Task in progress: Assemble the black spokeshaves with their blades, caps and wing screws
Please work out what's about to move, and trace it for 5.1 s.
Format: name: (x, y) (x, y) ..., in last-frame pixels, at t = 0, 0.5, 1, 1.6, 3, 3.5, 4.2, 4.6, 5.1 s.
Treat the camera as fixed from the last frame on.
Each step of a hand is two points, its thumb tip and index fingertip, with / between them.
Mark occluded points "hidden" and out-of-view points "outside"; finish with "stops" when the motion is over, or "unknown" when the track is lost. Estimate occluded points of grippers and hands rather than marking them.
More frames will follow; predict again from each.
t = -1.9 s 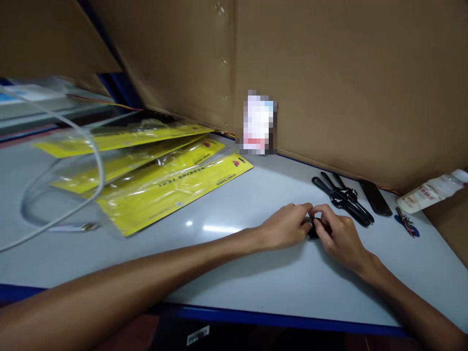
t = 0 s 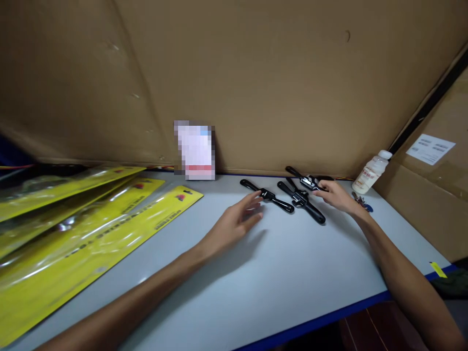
black spokeshave: (309, 182) (284, 232) (273, 206) (278, 222) (270, 216) (271, 217) (271, 216) (271, 216) (272, 222)
left hand: (262, 212)/(262, 193) (281, 231)/(265, 251) (266, 218)/(262, 230) (269, 228)/(265, 238) (266, 219)/(261, 238) (266, 220)/(261, 238) (266, 220)/(260, 238) (266, 220)/(260, 239) (267, 224)/(261, 242)
right hand: (314, 193)/(322, 196) (295, 233)/(301, 231) (285, 209)/(286, 228) (277, 224)/(285, 232) (287, 222)/(269, 218) (287, 223)/(270, 218) (288, 222)/(269, 215) (289, 221)/(272, 212) (284, 223)/(272, 225)

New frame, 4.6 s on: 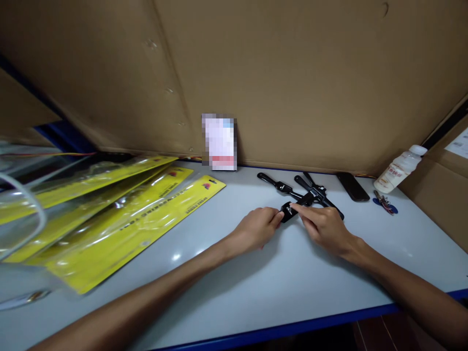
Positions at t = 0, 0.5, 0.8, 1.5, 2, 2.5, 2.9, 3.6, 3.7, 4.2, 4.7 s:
black spokeshave: (282, 187) (282, 187) (282, 187) (282, 187) (282, 187) (282, 187) (282, 187) (289, 192) (290, 192) (294, 191) (302, 194)
black spokeshave: (288, 210) (289, 216) (289, 214) (287, 205) (288, 200) (256, 183) (247, 183) (278, 197) (279, 198) (285, 199) (288, 199)
black blade cap: hidden hidden hidden hidden (288, 222) (288, 222) (288, 222) (275, 233) (284, 227) stops
silver wing screw: (290, 209) hidden hidden hidden (302, 232) stops
left hand: (284, 213)/(278, 231) (285, 217)/(278, 234) (285, 218)/(278, 231) (284, 207)/(275, 223) (283, 204)/(272, 223) (250, 186)/(245, 202) (240, 186)/(236, 194) (272, 207)/(273, 209) (276, 208)/(275, 210) (283, 223)/(282, 203) (290, 225)/(286, 197)
right hand: (306, 216)/(289, 206) (301, 218)/(289, 219) (294, 218)/(294, 221) (302, 227)/(300, 229) (316, 199)/(314, 204) (329, 191)/(332, 201) (331, 194)/(338, 205) (298, 207)/(306, 209) (296, 207)/(300, 204) (300, 209)/(299, 206) (310, 210)/(319, 213)

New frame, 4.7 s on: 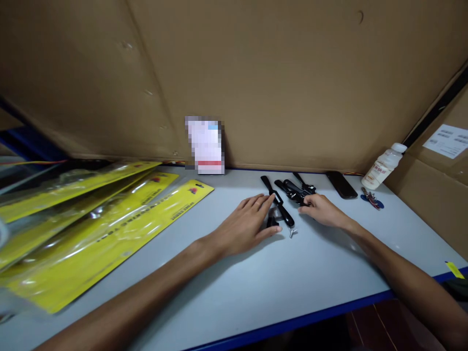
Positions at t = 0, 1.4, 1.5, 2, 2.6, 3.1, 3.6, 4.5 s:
black spokeshave: (292, 194) (279, 203) (281, 205) (280, 216) (279, 213) stops
left hand: (280, 225)/(275, 197) (272, 209)/(258, 225) (273, 212)/(262, 230) (277, 218)/(267, 236) (276, 216)/(262, 235) stops
right hand: (300, 209)/(309, 212) (298, 201)/(303, 201) (289, 214)/(296, 213) (288, 222)/(285, 224) (289, 220)/(284, 222) (301, 214)/(286, 223) (297, 215)/(281, 216) (301, 212)/(283, 217)

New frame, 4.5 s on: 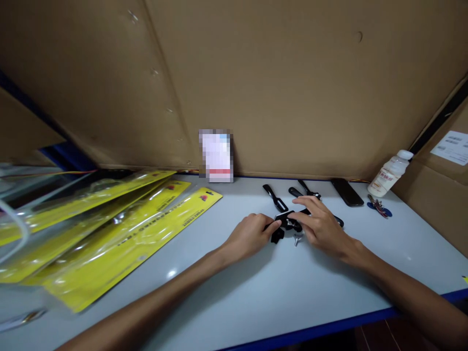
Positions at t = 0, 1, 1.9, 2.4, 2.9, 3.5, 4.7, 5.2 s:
black spokeshave: (286, 219) (285, 220) (284, 220) (284, 218) (285, 215) (272, 196) (251, 196) (254, 191)
black blade cap: hidden hidden (287, 228) (287, 232) (294, 253) stops
left hand: (280, 222)/(269, 240) (278, 220)/(271, 240) (276, 219)/(271, 238) (275, 219)/(270, 238) (273, 216)/(268, 237) (261, 201)/(258, 220) (249, 209)/(243, 209) (247, 209)/(248, 204)
right hand: (306, 220)/(288, 225) (290, 226)/(287, 230) (294, 227)/(285, 227) (295, 226)/(289, 230) (293, 228)/(289, 235) (292, 230)/(289, 235) (299, 223)/(306, 222) (298, 219)/(310, 225)

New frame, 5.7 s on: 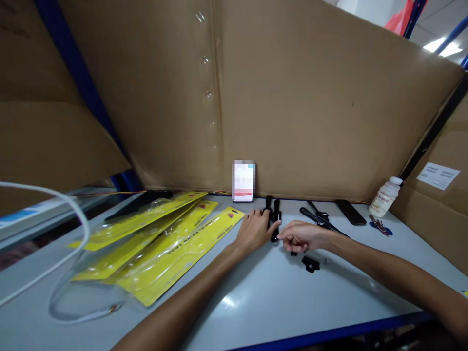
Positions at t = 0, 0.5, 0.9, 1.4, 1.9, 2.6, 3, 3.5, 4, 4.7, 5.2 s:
black spokeshave: (268, 208) (276, 209) (281, 211) (286, 208) (282, 208) stops
black spokeshave: (276, 218) (282, 217) (283, 217) (288, 215) (284, 216) stops
black spokeshave: (323, 222) (323, 222) (325, 221) (324, 210) (311, 230) stops
left hand: (278, 220)/(269, 217) (272, 225)/(272, 214) (277, 221)/(276, 208) (285, 219)/(286, 207) (303, 240)/(294, 247) (300, 237)/(296, 251) (302, 241)/(296, 252) (301, 241)/(296, 252) (302, 241)/(297, 251) (299, 237)/(294, 254) (299, 238)/(292, 253)
right hand: (279, 238)/(288, 242) (333, 222)/(346, 230) (336, 235)/(339, 235) (332, 217)/(337, 223) (325, 231)/(329, 236) (305, 238)/(310, 240) (308, 240)/(318, 247) (308, 242)/(316, 249) (309, 240)/(307, 240) (320, 237)/(307, 237) (321, 240)/(305, 239)

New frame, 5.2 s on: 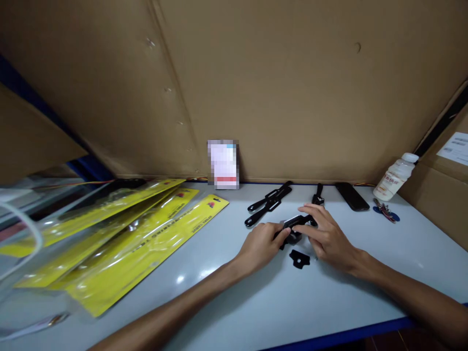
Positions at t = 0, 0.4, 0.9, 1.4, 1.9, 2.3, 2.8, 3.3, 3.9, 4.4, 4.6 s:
right hand: (315, 231)/(296, 231) (316, 231)/(297, 234) (316, 230)/(301, 237) (315, 232)/(294, 232) (300, 233)/(299, 233) (298, 234)/(299, 239) (302, 237)/(300, 246) (303, 238)/(301, 241) (299, 242)/(299, 245) (308, 237)/(299, 242) (305, 239)/(300, 245)

